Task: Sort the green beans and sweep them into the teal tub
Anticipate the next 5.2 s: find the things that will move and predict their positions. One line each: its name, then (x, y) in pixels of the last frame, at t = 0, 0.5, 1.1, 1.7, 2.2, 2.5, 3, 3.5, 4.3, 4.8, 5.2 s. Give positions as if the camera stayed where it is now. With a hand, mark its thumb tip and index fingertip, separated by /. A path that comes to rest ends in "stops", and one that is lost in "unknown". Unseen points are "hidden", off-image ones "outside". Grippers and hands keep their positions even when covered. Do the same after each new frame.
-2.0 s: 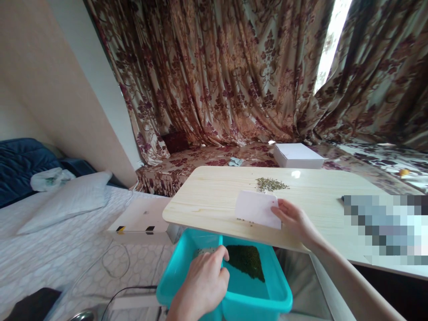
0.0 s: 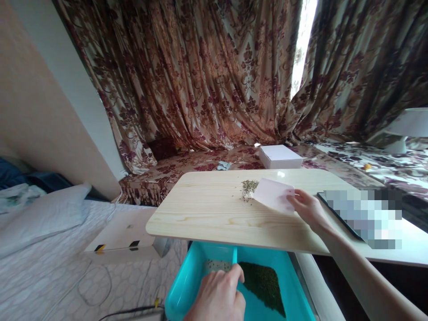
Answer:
white plastic scraper: (274, 195) (270, 199) (275, 206) (276, 204) (274, 206) (267, 220) (268, 205) (266, 202) (266, 204) (259, 209) (272, 204)
teal two-compartment tub: (238, 285) (238, 289) (237, 291) (236, 291) (234, 291) (232, 289) (231, 289) (229, 287) (228, 288) stops
left hand: (232, 294)/(241, 284) (231, 292)/(241, 284) (231, 292)/(241, 283) (230, 290)/(239, 282) (229, 289)/(238, 280) (226, 288)/(236, 278) (224, 289)/(234, 280) (222, 288)/(233, 278) stops
right hand: (284, 195)/(285, 193) (280, 196)/(281, 195) (285, 202)/(287, 201) (287, 203)/(289, 201) (282, 203)/(284, 202) (278, 215)/(278, 217) (279, 203)/(282, 202) (276, 202)/(278, 199) (275, 200)/(278, 199) (269, 205)/(271, 206) (283, 204)/(284, 202)

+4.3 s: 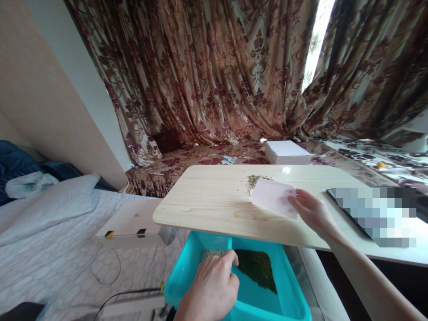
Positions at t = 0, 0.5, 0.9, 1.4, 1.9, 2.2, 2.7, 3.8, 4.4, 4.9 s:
teal two-compartment tub: (234, 276) (232, 275) (231, 276) (233, 276) (233, 270) (232, 262) (230, 271) (230, 279) (229, 277) (228, 277)
left hand: (228, 276)/(238, 267) (226, 274)/(236, 266) (226, 276)/(235, 267) (227, 275)/(237, 267) (226, 276)/(235, 265) (225, 276)/(235, 263) (225, 274)/(235, 265) (225, 271)/(233, 263) (223, 271)/(232, 263) (222, 269)/(230, 261)
right hand: (284, 194)/(286, 193) (278, 199)/(279, 200) (293, 198)/(293, 197) (287, 190)/(287, 187) (286, 189)/(286, 188) (281, 188)/(281, 187) (283, 190)/(283, 189) (282, 195)/(282, 191) (280, 196)/(281, 194) (275, 197)/(278, 195)

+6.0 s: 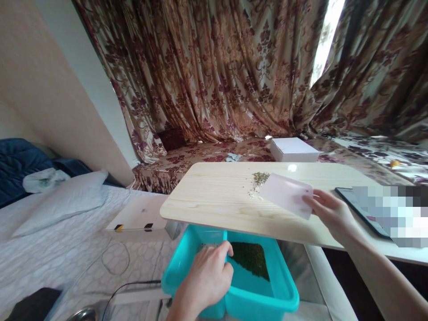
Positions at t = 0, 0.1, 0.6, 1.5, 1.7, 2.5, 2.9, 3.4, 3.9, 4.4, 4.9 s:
white plastic scraper: (286, 195) (286, 194) (285, 190) (275, 189) (277, 188) (275, 189) (273, 192) (280, 195) (272, 193) (271, 196) (269, 216)
left hand: (223, 264)/(232, 257) (227, 265)/(236, 258) (231, 268)/(240, 261) (230, 267)/(240, 260) (231, 266)/(241, 259) (231, 266)/(240, 260) (230, 266)/(239, 259) (229, 266)/(237, 259) (228, 265)/(237, 258) (227, 264)/(236, 257) (220, 263)/(229, 256)
right hand: (297, 195)/(299, 193) (297, 193)/(299, 192) (296, 190)/(297, 187) (286, 187)/(287, 186) (288, 188)/(289, 185) (285, 188)/(288, 187) (281, 188)/(285, 188) (292, 194)/(295, 193) (282, 191)/(285, 190) (281, 192)/(283, 192) (283, 208)/(282, 208)

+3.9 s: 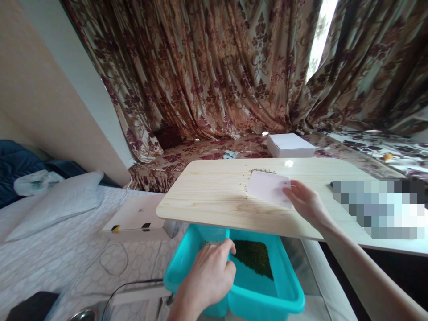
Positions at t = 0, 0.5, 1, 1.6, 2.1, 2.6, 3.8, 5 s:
white plastic scraper: (269, 189) (267, 191) (265, 212) (277, 179) (265, 185) (263, 188) (265, 195) (261, 197)
teal two-compartment tub: (232, 268) (230, 267) (222, 265) (235, 265) (234, 265) (234, 266) (228, 268) (220, 267)
pile of green beans: (261, 171) (265, 173) (263, 174) (256, 175) (251, 173) (264, 172) stops
left hand: (226, 262)/(234, 254) (224, 261)/(233, 254) (217, 261)/(226, 253) (228, 265)/(238, 257) (228, 265)/(238, 257) (228, 264)/(237, 256) (222, 262)/(231, 254) (213, 259)/(222, 251)
right hand: (279, 186)/(282, 186) (277, 188)/(280, 187) (279, 204)/(278, 203) (286, 178)/(289, 177) (274, 181)/(276, 181) (272, 184)/(274, 184) (275, 192)/(278, 190) (271, 197)/(273, 193)

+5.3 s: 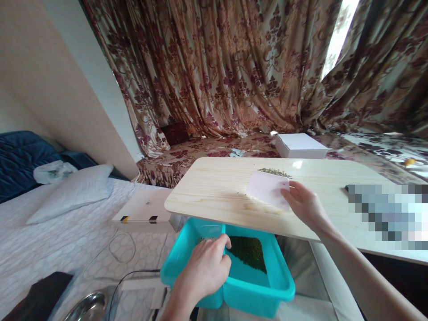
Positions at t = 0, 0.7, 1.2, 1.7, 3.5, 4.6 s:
white plastic scraper: (269, 190) (258, 186) (251, 191) (229, 207) (281, 218) (259, 215)
teal two-compartment tub: (227, 262) (226, 262) (213, 258) (198, 260) (277, 259) (272, 263)
left hand: (221, 255)/(229, 249) (220, 254)/(228, 248) (208, 252)/(217, 246) (193, 254)/(203, 247) (280, 282)/(279, 268) (276, 280)/(277, 268)
right hand: (276, 188)/(281, 187) (264, 182)/(269, 183) (258, 188)/(262, 188) (238, 203)/(242, 204) (295, 214)/(293, 214) (270, 212)/(271, 210)

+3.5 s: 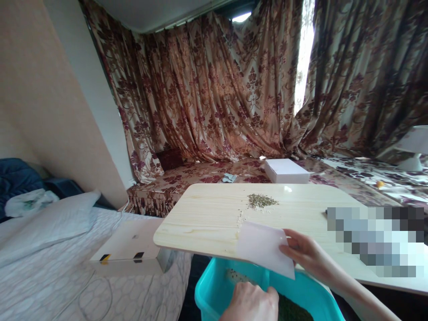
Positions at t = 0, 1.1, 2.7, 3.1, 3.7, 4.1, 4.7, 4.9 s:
white plastic scraper: (265, 247) (246, 245) (258, 209) (256, 205) (248, 205) (255, 207) (255, 209) (252, 211)
teal two-compartment tub: (265, 295) (261, 300) (220, 301) (220, 302) (219, 298) (214, 292) (208, 292) (210, 293)
left hand: outside/(269, 307) (264, 320)/(267, 307) (213, 298)/(224, 296) (213, 298)/(223, 296) (212, 296)/(223, 293) (208, 295)/(219, 291) (202, 294)/(213, 291) (203, 293)/(214, 291)
right hand: (276, 242)/(277, 242) (255, 241)/(257, 239) (265, 206)/(266, 208) (262, 203)/(261, 204) (254, 201)/(256, 204) (263, 206)/(264, 208) (261, 206)/(265, 209) (259, 207)/(262, 209)

